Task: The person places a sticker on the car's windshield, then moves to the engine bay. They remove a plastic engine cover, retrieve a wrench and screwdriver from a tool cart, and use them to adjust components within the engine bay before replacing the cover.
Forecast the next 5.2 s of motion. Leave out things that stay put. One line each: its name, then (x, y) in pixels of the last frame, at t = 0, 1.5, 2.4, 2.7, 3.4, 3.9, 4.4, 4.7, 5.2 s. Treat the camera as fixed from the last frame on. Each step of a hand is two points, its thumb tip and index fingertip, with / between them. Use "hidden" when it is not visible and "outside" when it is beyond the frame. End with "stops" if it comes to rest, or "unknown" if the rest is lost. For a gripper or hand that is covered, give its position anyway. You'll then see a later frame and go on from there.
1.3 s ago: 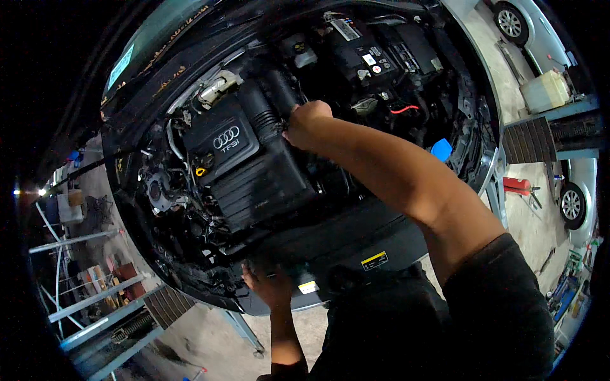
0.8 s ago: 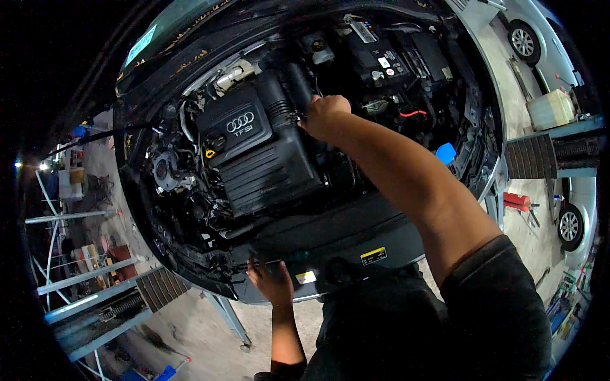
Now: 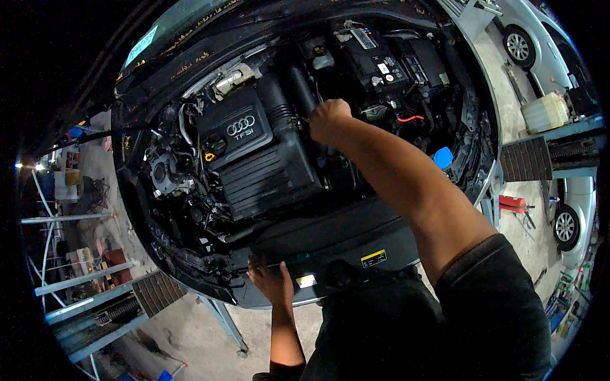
metal pliers with pale handles: (307, 120) (324, 111) (391, 226) (387, 241) (387, 247) stops
left hand: (282, 263)/(260, 256) (287, 272)/(272, 264) (340, 266)/(331, 256) (336, 286)/(326, 277) (330, 305)/(318, 299) (298, 298)/(285, 289) (249, 217)/(236, 211) (257, 210)/(244, 206) (262, 208)/(253, 205)
right hand: (322, 130)/(323, 125) (337, 120)/(343, 122) (414, 239)/(411, 227) (408, 241)/(404, 231) (395, 248)/(394, 233) (334, 271)/(332, 253) (271, 248)/(261, 231) (252, 210)/(246, 201) (247, 215)/(243, 211)

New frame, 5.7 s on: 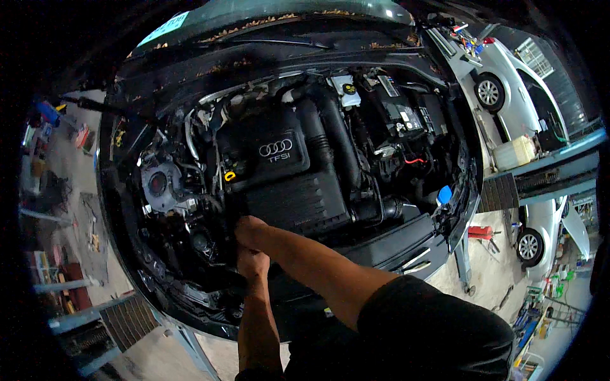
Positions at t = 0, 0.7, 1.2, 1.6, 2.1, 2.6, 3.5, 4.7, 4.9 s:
left hand: (263, 241)/(251, 242) (260, 239)/(250, 241) (256, 237)/(243, 240) (263, 235)/(241, 224) (270, 243)/(251, 222) (264, 236)/(250, 216) (284, 256)/(269, 247) (301, 262)/(291, 251) (302, 261)/(291, 250)
right hand: (252, 245)/(248, 239) (247, 245)/(243, 236) (245, 243)/(243, 240) (368, 213)/(373, 200) (387, 214)/(391, 194) (418, 334)/(434, 323) (429, 313)/(436, 300) (308, 271)/(308, 247) (307, 270)/(306, 248)

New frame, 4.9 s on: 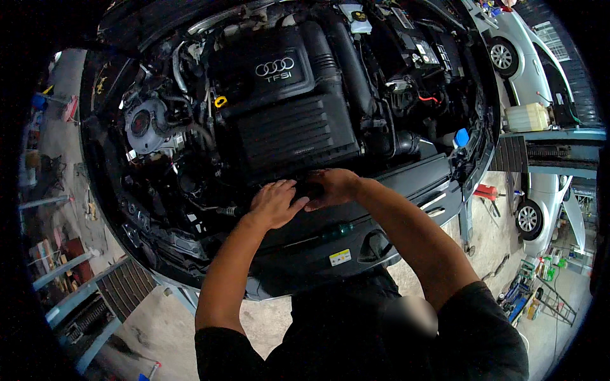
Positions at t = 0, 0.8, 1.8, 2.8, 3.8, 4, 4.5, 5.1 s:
left hand: (304, 200)/(292, 188) (368, 200)/(361, 184) (478, 205)/(485, 192) (479, 118)/(473, 113) outside outside outside outside
right hand: (310, 209)/(309, 184) (399, 289)/(406, 276) (504, 225)/(504, 221) (507, 109)/(503, 109) (472, 14)/(473, 15) (468, 1)/(470, 2) outside outside

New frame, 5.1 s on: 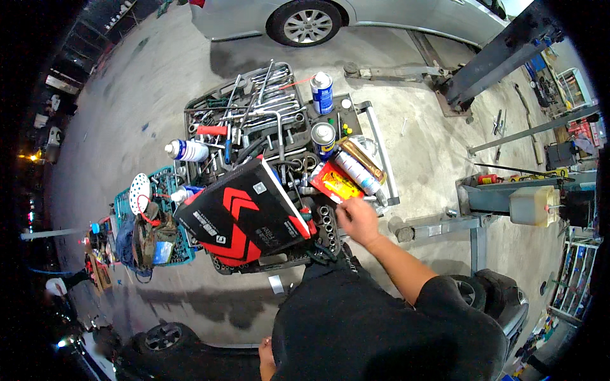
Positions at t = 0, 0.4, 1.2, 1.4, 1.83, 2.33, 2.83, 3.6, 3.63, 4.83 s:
gray drawer with pipe wrench: hidden hidden hidden hidden hidden hidden hidden (340, 218) (340, 218) (329, 254)
left hand: (268, 337)/(271, 339) (248, 333)/(251, 335) (280, 347)/(281, 346) (279, 345)/(281, 344) (259, 325)/(260, 325) (220, 301)/(222, 301) (210, 286)/(211, 284) (216, 303)/(213, 300) (218, 301)/(215, 298) (240, 292)/(240, 288)
right hand: (340, 212)/(343, 208) (354, 135)/(355, 126) (350, 134)/(357, 131) (351, 131)/(356, 130) (394, 145)/(403, 143) (370, 234)/(354, 228) (358, 237)/(343, 231) (309, 216)/(299, 214) (308, 216)/(299, 213) (313, 250)/(306, 251)

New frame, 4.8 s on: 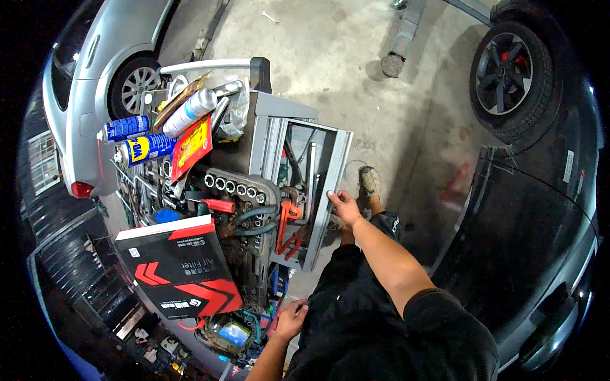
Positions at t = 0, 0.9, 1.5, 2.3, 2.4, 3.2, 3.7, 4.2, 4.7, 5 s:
gray drawer with pipe wrench: (307, 193) (278, 161) (278, 161) (278, 161) (278, 161) hidden hidden hidden hidden hidden
gray drawer with assorted tools and tape: hidden (288, 176) (311, 182) (322, 193) (322, 193) (322, 193) (322, 193) hidden hidden hidden
long screwdriver with dark teal handle: hidden hidden hidden (340, 205) (341, 205) (350, 252) (375, 196) outside hidden hidden
left hand: (306, 308)/(306, 302) (294, 309)/(294, 304) (295, 299)/(295, 294) (304, 297)/(304, 293) (304, 298)/(305, 294) (308, 305)/(309, 297) (386, 182)/(399, 184) (513, 6)/(512, 17) unknown
right hand: (328, 193)/(330, 199) (278, 179)/(284, 184) (329, 189)/(333, 198) (329, 219)/(337, 213) (328, 218)/(336, 211) (350, 276)/(349, 271) (409, 253)/(415, 214) (532, 38)/(529, 42) unknown

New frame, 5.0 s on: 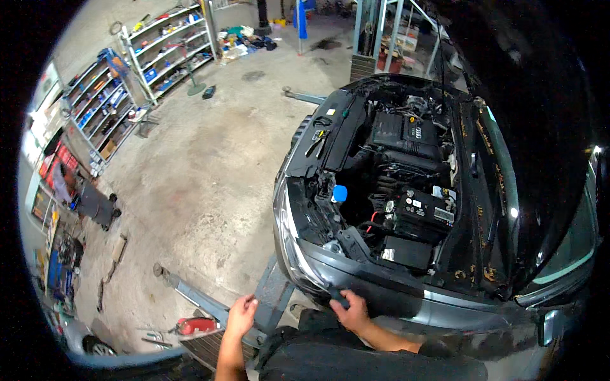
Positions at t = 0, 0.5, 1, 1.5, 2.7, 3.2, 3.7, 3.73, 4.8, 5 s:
long screwdriver with dark teal handle: (329, 289) (335, 185) (331, 158) (338, 136) (347, 141) stops
left hand: (255, 303)/(250, 295) (182, 241)/(183, 241) (221, 149)/(223, 149) (295, 115)/(298, 118) (354, 154)/(356, 161) stops
right hand: (332, 303)/(340, 296) (326, 210)/(335, 214) (319, 171)/(327, 174) (326, 137)/(333, 144) (338, 122)/(339, 129) stops

